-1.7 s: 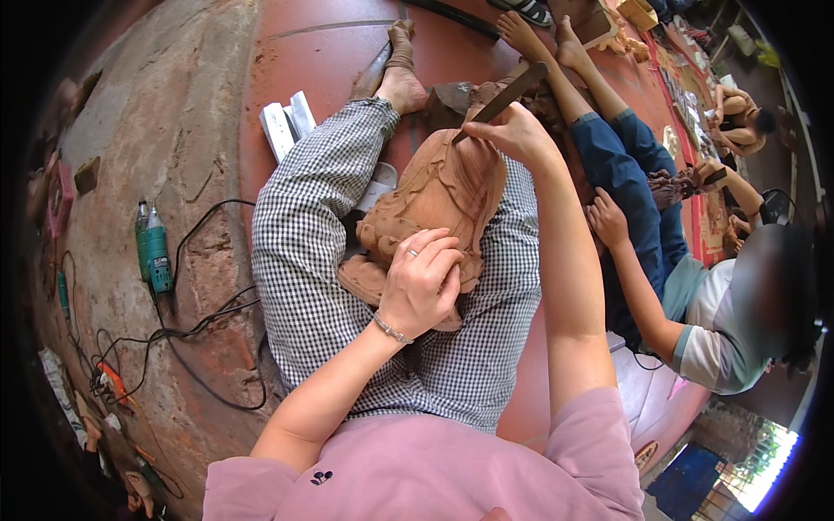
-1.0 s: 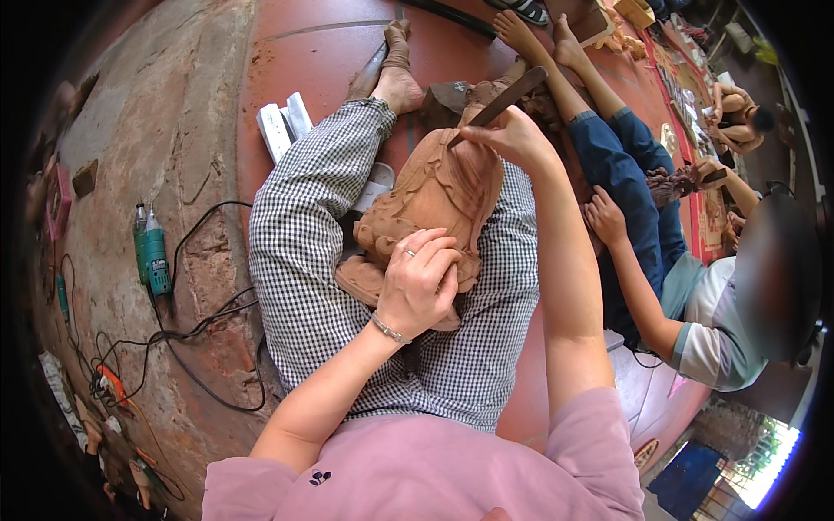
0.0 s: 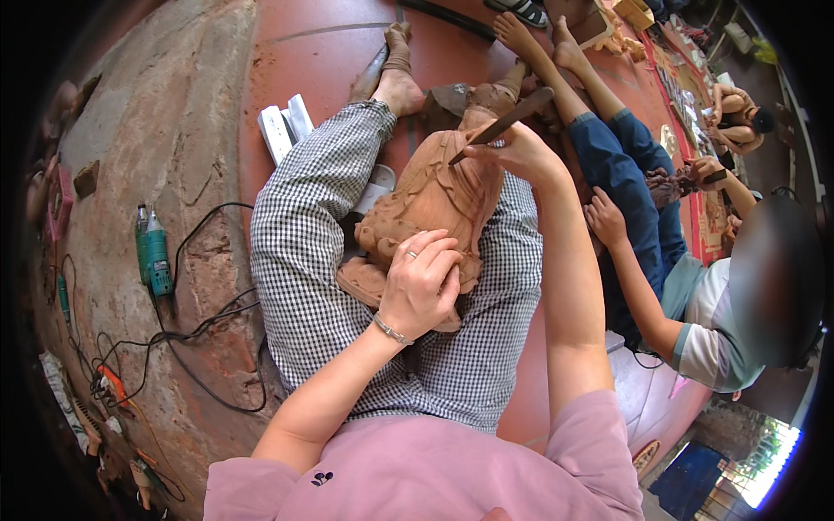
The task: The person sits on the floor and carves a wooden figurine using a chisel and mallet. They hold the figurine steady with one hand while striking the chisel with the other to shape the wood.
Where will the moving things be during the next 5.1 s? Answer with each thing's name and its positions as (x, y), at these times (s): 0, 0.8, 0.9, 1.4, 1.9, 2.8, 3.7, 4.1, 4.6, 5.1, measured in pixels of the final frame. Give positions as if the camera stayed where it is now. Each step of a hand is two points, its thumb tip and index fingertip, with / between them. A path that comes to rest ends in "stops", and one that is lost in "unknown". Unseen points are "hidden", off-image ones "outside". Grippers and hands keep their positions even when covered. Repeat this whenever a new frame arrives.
flat metal carving chisel: (502, 124) (495, 114) (488, 122) (495, 115) (496, 103) (500, 89) (484, 144) (489, 129) (483, 128) (490, 130)
right hand: (465, 147)/(472, 134) (454, 134)/(461, 127) (454, 139)/(461, 131) (458, 137)/(463, 129) (461, 128)/(468, 129) (458, 109)/(467, 121) (442, 168)/(444, 148) (449, 152)/(455, 140) stops

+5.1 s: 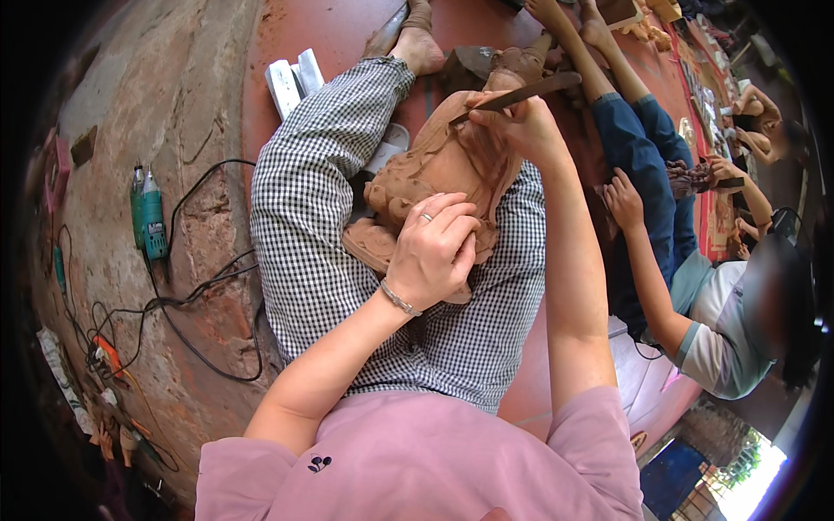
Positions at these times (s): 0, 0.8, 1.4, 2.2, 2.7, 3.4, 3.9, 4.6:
flat metal carving chisel: (515, 96) (519, 104) (516, 107) (534, 179) (542, 151) (530, 146) (535, 137) (539, 140)
left hand: (469, 237)/(471, 226) (469, 237)/(472, 227) (469, 237)/(473, 227) (513, 263)/(509, 235) (510, 264)/(504, 250) (507, 265)/(503, 246) (512, 265)/(508, 244) (510, 265)/(503, 253)
right hand: (476, 116)/(477, 106) (474, 118)/(476, 105) (472, 121)/(473, 108) (488, 158)/(493, 160) (488, 148)/(495, 144) (478, 149)/(488, 149) (483, 141)/(489, 142) (486, 141)/(491, 141)

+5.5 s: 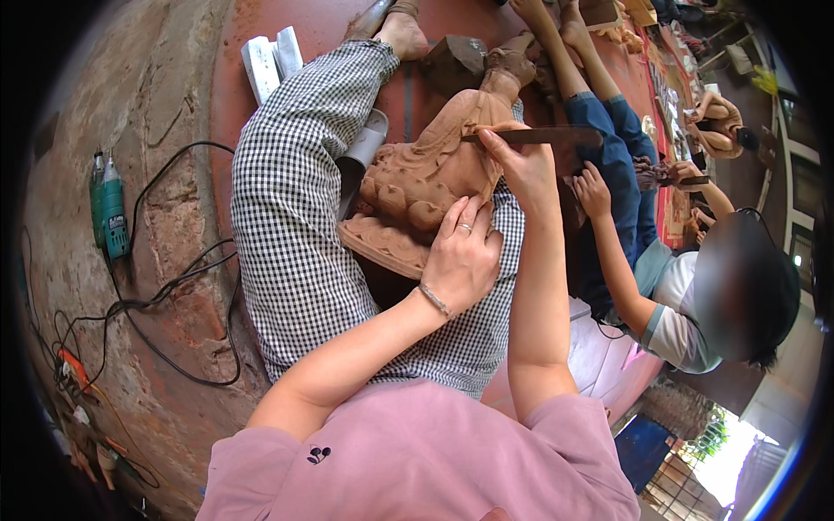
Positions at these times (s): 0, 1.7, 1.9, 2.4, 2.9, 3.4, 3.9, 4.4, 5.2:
flat metal carving chisel: (532, 137) (524, 142) (526, 137) (507, 146) (518, 130) (514, 132) (534, 128) (511, 169) (525, 147)
left hand: (493, 251)/(488, 239) (492, 250)/(487, 238) (493, 250)/(486, 238) (500, 258)/(500, 217) (503, 257)/(500, 219) (501, 254)/(501, 218) (493, 252)/(487, 240) stops
right hand: (480, 136)/(483, 134) (476, 135)/(481, 135) (480, 132)/(482, 132) (463, 143)/(470, 142) (470, 131)/(474, 135) (467, 135)/(475, 132) (488, 127)/(490, 125) (506, 182)/(513, 128) (485, 136)/(479, 135)

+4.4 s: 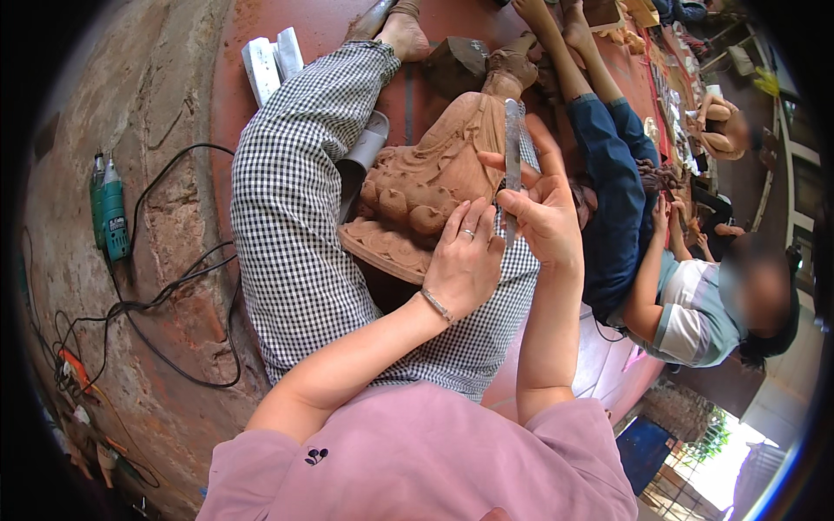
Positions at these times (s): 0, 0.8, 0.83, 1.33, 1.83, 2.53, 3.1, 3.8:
flat metal carving chisel: (512, 172) (526, 149) (521, 150) (505, 127) (525, 113) (508, 138) (502, 155) (519, 156)
left hand: (497, 253)/(492, 237) (494, 258)/(490, 242) (495, 258)/(490, 242) (501, 257)/(497, 242) (497, 260)/(492, 247) (490, 257)/(486, 243) (484, 261)/(480, 247) (484, 264)/(483, 249)
right hand: (507, 186)/(514, 131) (486, 138)/(479, 137) (482, 139)/(477, 137) (461, 143)/(474, 135) (479, 126)/(484, 121) (465, 141)/(470, 134) (460, 162)/(464, 150) (479, 156)/(479, 144)

